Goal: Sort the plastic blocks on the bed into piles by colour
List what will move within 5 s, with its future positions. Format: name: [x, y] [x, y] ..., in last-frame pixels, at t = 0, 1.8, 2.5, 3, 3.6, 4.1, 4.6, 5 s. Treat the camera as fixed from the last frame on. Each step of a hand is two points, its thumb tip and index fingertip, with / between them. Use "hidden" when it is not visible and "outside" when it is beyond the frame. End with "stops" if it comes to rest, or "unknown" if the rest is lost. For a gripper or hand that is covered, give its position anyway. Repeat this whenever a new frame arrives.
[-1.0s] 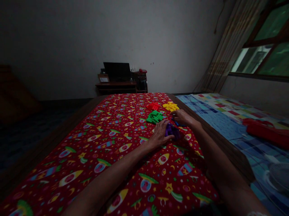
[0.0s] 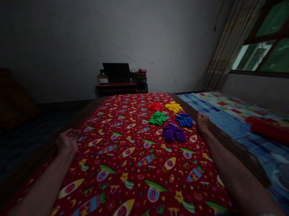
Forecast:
pile of coloured plastic blocks: [171, 120] [153, 121] [139, 119] [142, 128] [140, 123] [135, 131] [134, 133] [130, 137]
left hand: [70, 135]/[71, 131] [75, 135]/[76, 132] [75, 134]/[77, 132] unknown
right hand: [200, 113]/[196, 117] [154, 106]/[151, 109] [144, 114]/[143, 108] [174, 97]/[170, 102] [143, 99]/[139, 105] [159, 98]/[158, 105] [142, 108]/[140, 113] [130, 107]/[126, 112]

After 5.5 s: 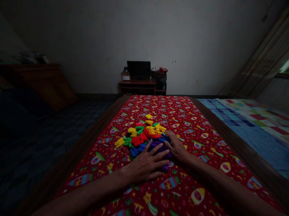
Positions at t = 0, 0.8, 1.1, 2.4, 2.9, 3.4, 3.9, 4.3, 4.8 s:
pile of coloured plastic blocks: [145, 142] [138, 138] [134, 130] [132, 140] [138, 141] [135, 142] [138, 137] [137, 143] [137, 137]
left hand: [161, 173]/[169, 163] [129, 155]/[128, 133] [126, 135]/[125, 124] [137, 107]/[140, 109] [125, 144]/[126, 129] [124, 151]/[125, 135] [128, 122]/[127, 118] [132, 119]/[137, 116] [138, 163]/[146, 152]
right hand: [167, 143]/[165, 131] [145, 162]/[139, 145] [141, 132]/[137, 123] unknown

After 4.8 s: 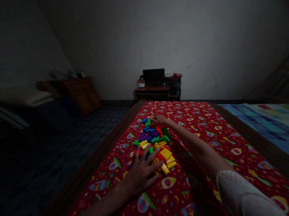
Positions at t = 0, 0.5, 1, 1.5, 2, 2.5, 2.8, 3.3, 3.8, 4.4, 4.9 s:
pile of coloured plastic blocks: [153, 144] [153, 146] [153, 148] [153, 148] [153, 146] [149, 144] [150, 144] [146, 144] [148, 146] [168, 151] [169, 151]
left hand: [154, 174]/[164, 163] [142, 124]/[144, 118] [158, 119]/[160, 123] [147, 161]/[147, 143] [148, 160]/[151, 144] [153, 153]/[158, 143] [154, 141]/[158, 134] [130, 130]/[136, 130] [135, 125]/[138, 123] [174, 124]/[180, 125] unknown
right hand: [150, 120]/[151, 121] [163, 126]/[157, 126] [164, 136]/[164, 130] [165, 177]/[162, 151] [171, 147]/[168, 135] [173, 135]/[169, 134] [178, 135]/[174, 131] [175, 140]/[170, 135] [211, 135]/[206, 134] stops

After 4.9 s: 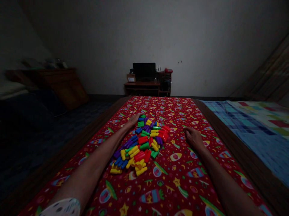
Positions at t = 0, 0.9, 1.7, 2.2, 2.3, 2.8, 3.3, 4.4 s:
pile of coloured plastic blocks: [143, 146] [146, 146] [166, 140] [169, 142] [170, 142] [163, 135] [161, 136] [158, 136]
yellow plastic block: hidden hidden hidden hidden hidden hidden [177, 127] [181, 119]
right hand: [186, 131]/[182, 130] [186, 130]/[181, 130] [187, 129]/[183, 127] [186, 122]/[179, 120] [188, 122]/[181, 120] [186, 124]/[179, 125] [182, 127]/[178, 126] [183, 119]/[182, 118]

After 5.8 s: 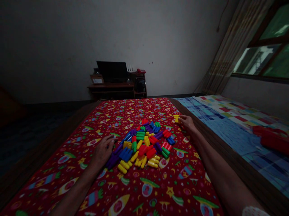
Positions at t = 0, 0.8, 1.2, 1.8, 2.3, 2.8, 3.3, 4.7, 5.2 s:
yellow plastic block: hidden [156, 124] [179, 118] [177, 119] [177, 119] [177, 119] hidden hidden hidden
yellow plastic block: [147, 141] [147, 141] [147, 141] [150, 137] [187, 113] [180, 122] stops
yellow plastic block: [140, 145] [140, 145] [140, 145] [140, 145] [140, 145] [140, 145] [138, 146] [180, 119] hidden
yellow plastic block: [141, 162] [141, 162] [141, 162] [141, 162] [141, 162] [141, 162] [141, 162] [153, 147] [173, 114]
right hand: [178, 117]/[177, 116] [158, 124]/[157, 129] [180, 116]/[178, 118] [148, 139]/[145, 137] [184, 116]/[182, 112] [179, 115]/[176, 112] [141, 147]/[134, 146] [154, 154]/[151, 147] [176, 114]/[175, 116]

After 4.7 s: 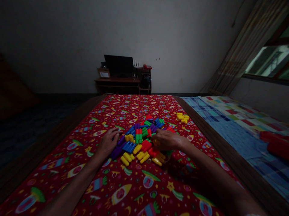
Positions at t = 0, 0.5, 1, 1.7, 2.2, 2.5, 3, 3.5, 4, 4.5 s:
yellow plastic block: [156, 143] [178, 112] [184, 116] [184, 117] hidden hidden hidden hidden hidden hidden
yellow plastic block: [129, 138] [129, 138] [130, 139] [136, 138] [178, 114] [183, 117] [185, 116] hidden hidden hidden
yellow plastic block: [129, 157] [129, 157] [129, 157] [129, 157] [129, 157] [129, 161] [138, 134] [193, 116] [187, 123] [187, 123]
yellow plastic block: [125, 161] [125, 161] [125, 161] [125, 161] [125, 161] [125, 161] [125, 161] [126, 163] [133, 145] [156, 125]
left hand: [119, 134]/[122, 134] [118, 132]/[122, 132] [129, 142]/[133, 138] [134, 137]/[134, 135] [136, 143]/[136, 142] [137, 143]/[134, 140] [141, 137]/[137, 127] [122, 166]/[128, 158] [132, 146]/[132, 147] [143, 151]/[142, 145]
right hand: [156, 150]/[153, 142] [180, 112]/[179, 114] [188, 116]/[186, 117] [146, 135]/[143, 133] [180, 112]/[181, 113] [186, 116]/[187, 118] [150, 128]/[147, 130] [193, 114]/[193, 115] [186, 111]/[186, 116] [158, 127]/[158, 128]

